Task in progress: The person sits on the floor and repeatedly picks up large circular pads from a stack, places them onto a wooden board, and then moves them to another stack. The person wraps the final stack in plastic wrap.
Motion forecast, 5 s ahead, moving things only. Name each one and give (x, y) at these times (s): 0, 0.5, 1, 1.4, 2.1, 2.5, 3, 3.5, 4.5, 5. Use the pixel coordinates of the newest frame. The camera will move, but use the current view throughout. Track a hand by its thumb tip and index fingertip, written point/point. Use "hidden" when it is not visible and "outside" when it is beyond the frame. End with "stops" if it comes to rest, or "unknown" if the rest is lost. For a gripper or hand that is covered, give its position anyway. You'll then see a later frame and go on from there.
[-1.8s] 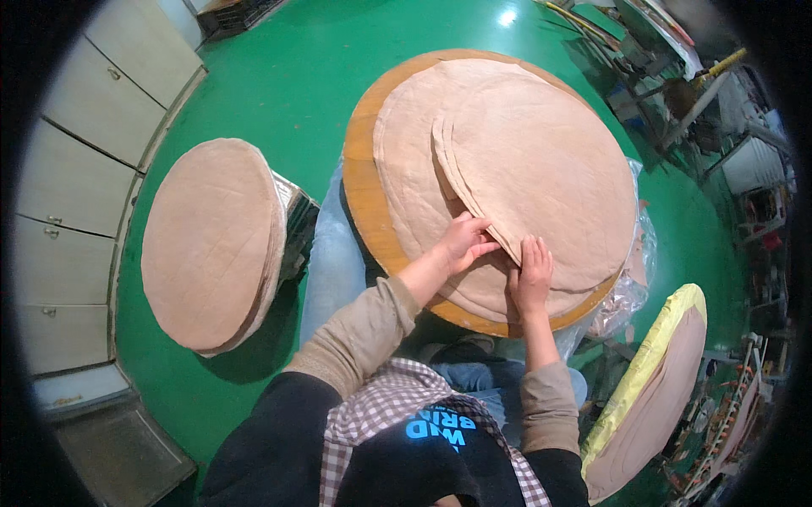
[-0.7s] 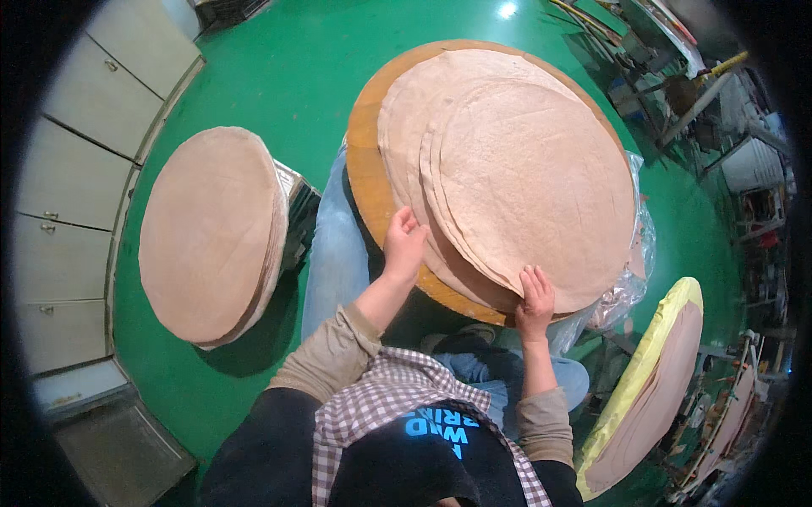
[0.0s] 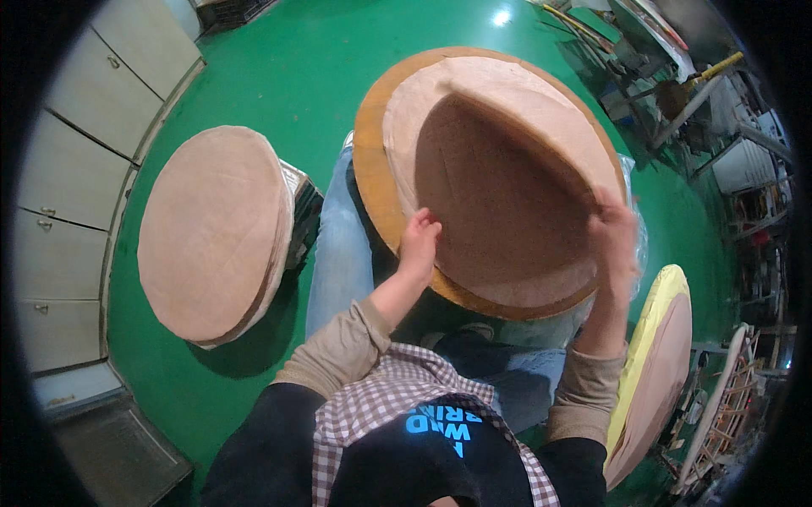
bunch of round beige pads: (539, 146) (529, 177) (503, 161) (503, 157) (502, 166) (529, 133) (513, 195) (511, 191) (513, 169) (528, 126)
left hand: (438, 224)/(430, 209) (419, 196)/(414, 186) (422, 188)/(428, 185) (446, 199)/(446, 191) (432, 196)/(439, 192) (427, 203)/(421, 190) (409, 196)/(409, 192) (442, 220)/(445, 218) (447, 187)/(455, 184) (422, 177)/(421, 170)
right hand: (588, 216)/(582, 198) (520, 254)/(516, 233) (510, 249)/(504, 226) (511, 223)/(508, 209) (483, 247)/(482, 226) (559, 207)/(553, 190) (510, 286)/(502, 265) (522, 254)/(520, 245) (486, 244)/(489, 223) (546, 215)/(538, 190)

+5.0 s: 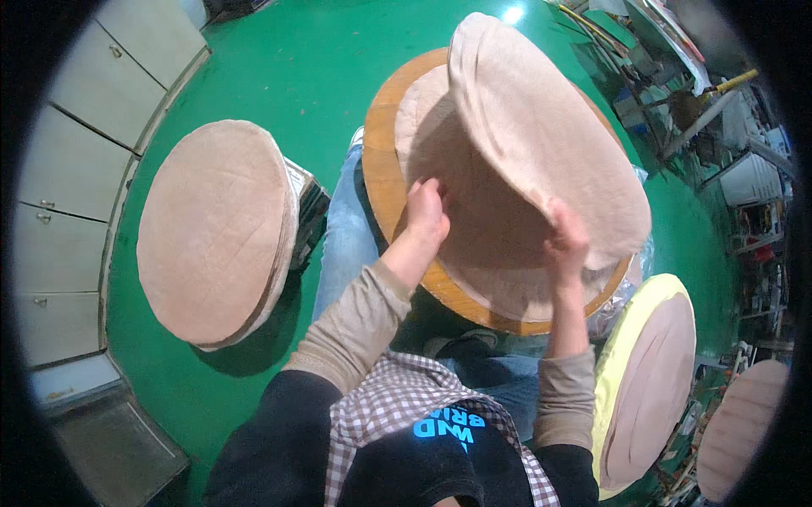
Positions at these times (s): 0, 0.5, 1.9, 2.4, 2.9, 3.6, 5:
bunch of round beige pads: (548, 137) (522, 152) (501, 206) (502, 210) (506, 215) (493, 221) (209, 237)
left hand: (434, 182)/(433, 175) (455, 173)/(456, 167) (385, 248)/(380, 231) (387, 246)/(364, 211) (400, 273)/(391, 247) (408, 174)/(406, 168) (176, 322)/(168, 316)
right hand: (561, 230)/(555, 205) (508, 224)/(505, 202) (577, 289)/(570, 285) (578, 290)/(572, 285) (551, 324)/(555, 313) (547, 333)/(542, 321) (291, 207)/(304, 188)

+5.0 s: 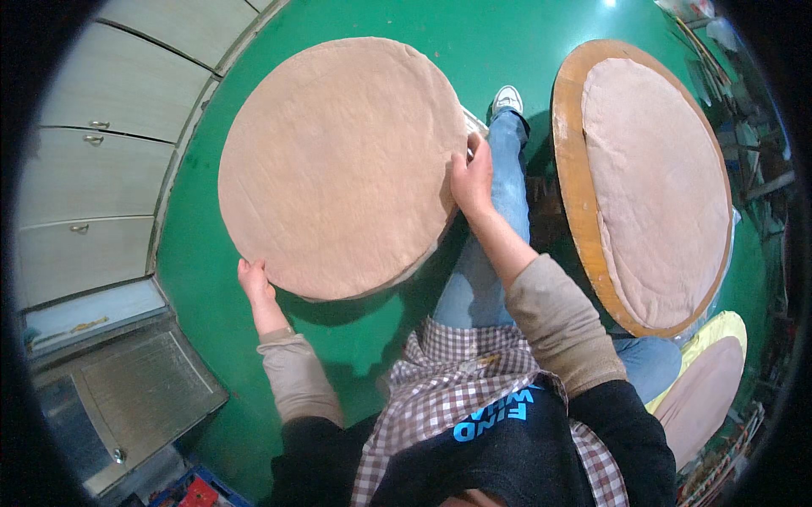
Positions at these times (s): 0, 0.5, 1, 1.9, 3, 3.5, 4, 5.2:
bunch of round beige pads: (657, 190) (657, 190) (657, 190) (678, 175) (664, 216) (685, 201) (671, 224) (668, 186)
left hand: (262, 259)/(249, 251) (260, 259)/(250, 247) (255, 249)/(232, 242) (604, 248)/(603, 233) (448, 142)/(446, 134) (555, 213)/(551, 194) (621, 268)/(620, 262) (586, 161)/(578, 148)
right hand: (455, 155)/(470, 138) (454, 161)/(472, 136) (593, 240)/(597, 219) (685, 243)/(686, 228) (640, 303)/(643, 286) (674, 295)/(680, 277) (630, 305)/(639, 284) (643, 265)/(649, 244)

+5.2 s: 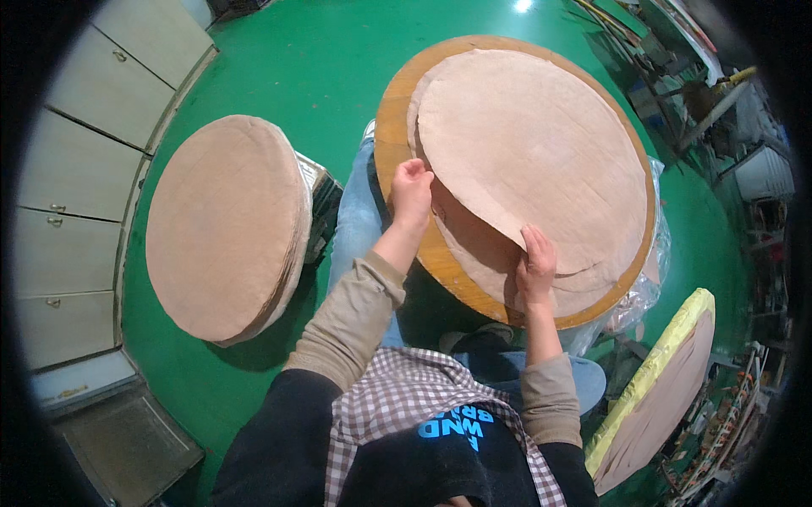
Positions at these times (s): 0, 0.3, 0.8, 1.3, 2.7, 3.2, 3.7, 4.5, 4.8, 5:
bunch of round beige pads: (533, 162) (532, 161) (528, 150) (547, 163) (559, 183) (586, 150) (556, 162) (552, 171) (581, 146) (563, 173)
left hand: (427, 169)/(419, 159) (431, 162)/(429, 157) (473, 211)/(476, 203) (445, 191)/(441, 182) (506, 220)/(506, 214) (475, 190)/(466, 175) (506, 200)/(506, 188) (501, 207)/(502, 205) (474, 210)/(471, 193) (462, 197)/(448, 178)
right hand: (530, 254)/(526, 230) (527, 251)/(523, 228) (524, 220)/(522, 205) (559, 265)/(553, 243) (545, 271)/(545, 249) (589, 257)/(585, 228) (534, 226)/(537, 208) (547, 231)/(546, 218) (600, 238)/(595, 213) (574, 276)/(572, 252)

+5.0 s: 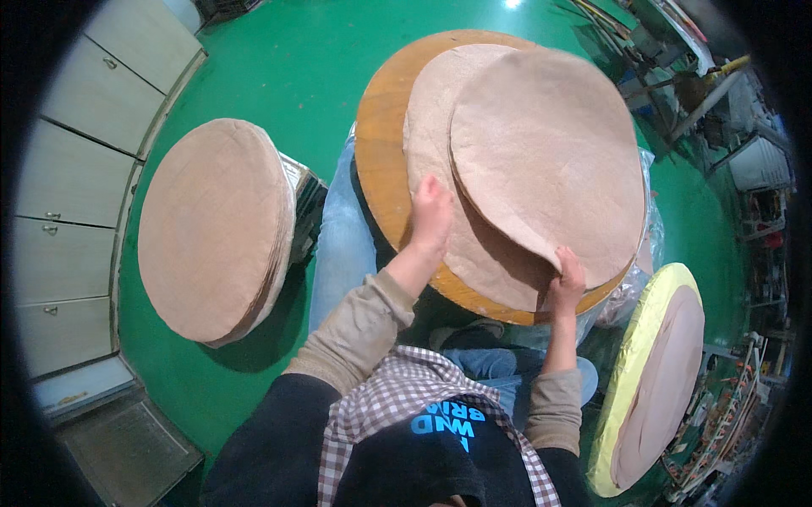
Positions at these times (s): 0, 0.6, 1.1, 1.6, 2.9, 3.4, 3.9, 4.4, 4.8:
bunch of round beige pads: (548, 165) (527, 194) (522, 185) (561, 141) (519, 138) (528, 149) (511, 200) (493, 191) (489, 192)
left hand: (444, 192)/(430, 173) (415, 165)/(432, 164) (438, 200)/(463, 201) (427, 192)/(425, 180) (454, 155)/(462, 154) (397, 204)/(419, 193) (377, 217)/(381, 199) (349, 216)/(347, 198) (345, 204)/(331, 178)
right hand: (563, 269)/(559, 244) (528, 299)/(523, 273) (524, 267)/(522, 251) (563, 254)/(556, 230) (487, 208)/(493, 190) (496, 252)/(494, 245) (498, 324)/(480, 308) (546, 283)/(545, 280) (548, 273)/(565, 273)

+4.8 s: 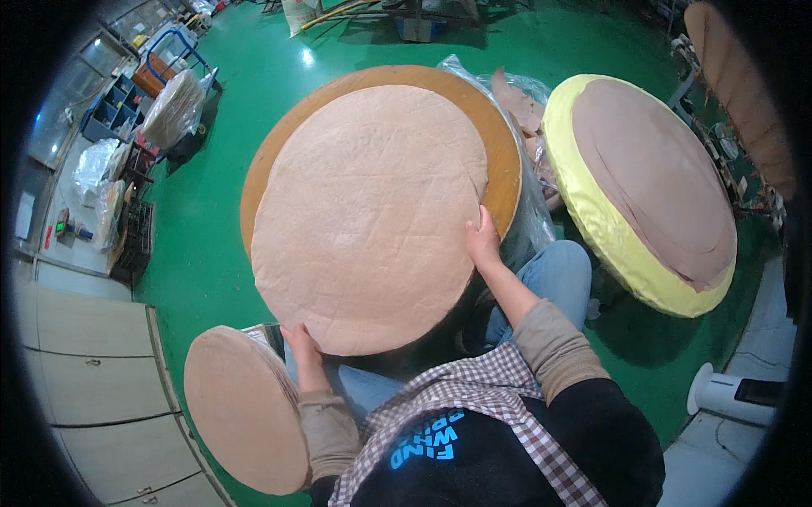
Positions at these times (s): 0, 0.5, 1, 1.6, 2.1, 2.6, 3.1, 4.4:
bunch of round beige pads: (368, 224) (368, 224) (369, 227) (369, 231) (386, 219) (388, 210) (386, 210) (392, 204)
left hand: (302, 324)/(282, 317) (303, 326)/(282, 320) (307, 323)/(293, 315) (358, 329)/(351, 320) (315, 287)/(311, 278) (316, 269)/(308, 261) (321, 278)/(316, 270) (305, 243)/(304, 240)
right hand: (468, 223)/(483, 207) (475, 210)/(481, 207) (484, 195)/(487, 193) (491, 251)/(489, 235) (522, 211)/(516, 207) (525, 206)/(520, 201) (529, 195)/(522, 194) (544, 194)/(531, 197)

